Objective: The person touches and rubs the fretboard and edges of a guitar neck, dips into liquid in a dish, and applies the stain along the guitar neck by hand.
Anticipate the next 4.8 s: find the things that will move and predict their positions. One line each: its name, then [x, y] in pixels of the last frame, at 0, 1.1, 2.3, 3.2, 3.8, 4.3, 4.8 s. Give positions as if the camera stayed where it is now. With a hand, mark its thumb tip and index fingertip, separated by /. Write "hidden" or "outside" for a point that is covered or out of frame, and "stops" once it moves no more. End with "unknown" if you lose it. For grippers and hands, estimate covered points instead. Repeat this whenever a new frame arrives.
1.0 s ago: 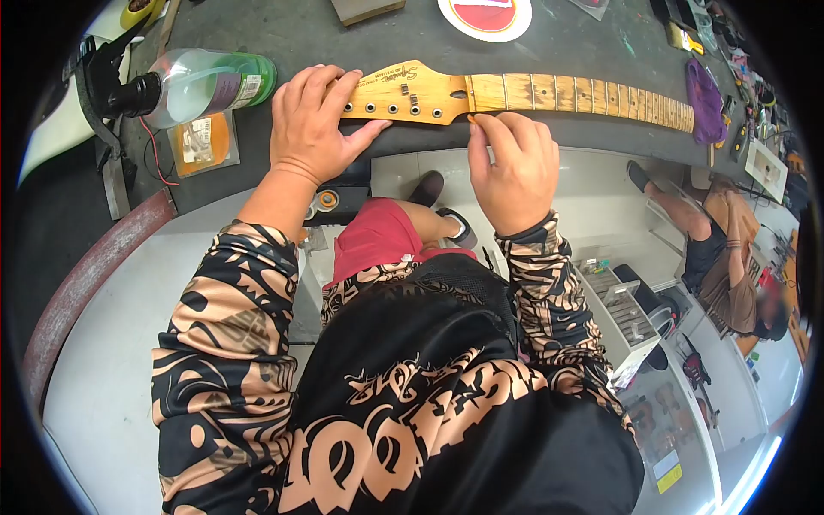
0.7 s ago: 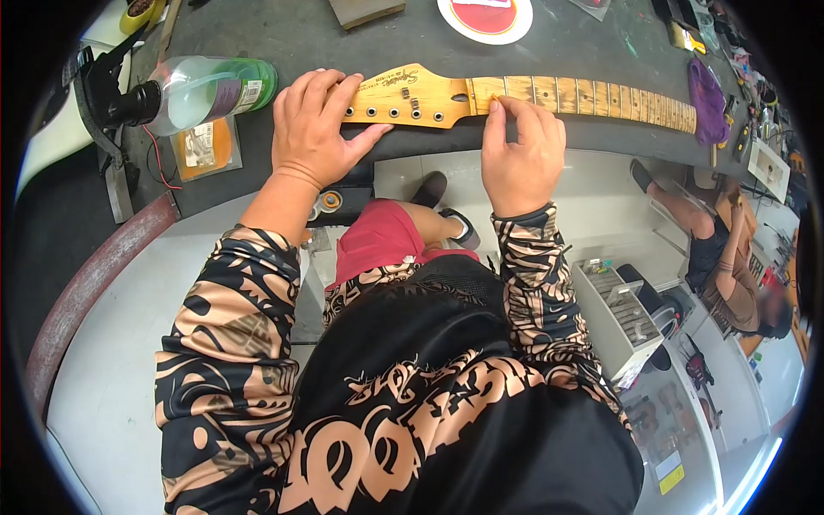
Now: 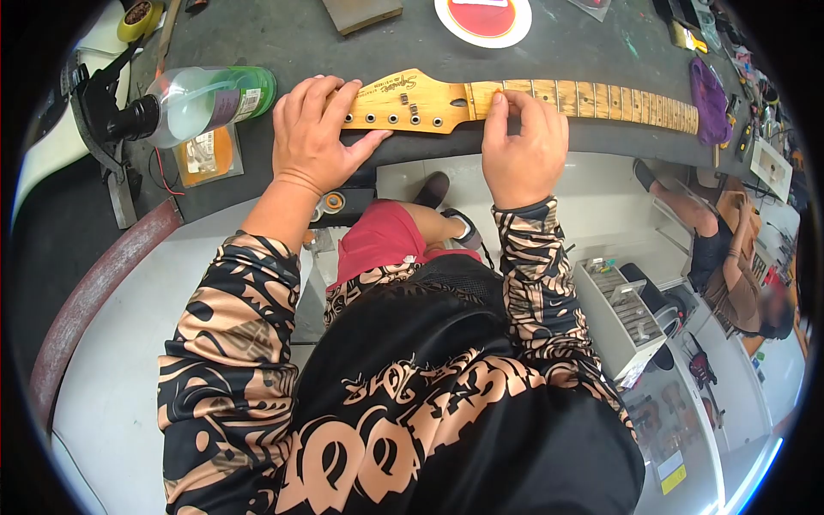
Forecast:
right hand: [493, 100]/[501, 98] [474, 88]/[481, 87] [498, 122]/[504, 117] [502, 104]/[507, 107] [500, 101]/[507, 105] [487, 92]/[495, 94] [479, 116]/[487, 115]

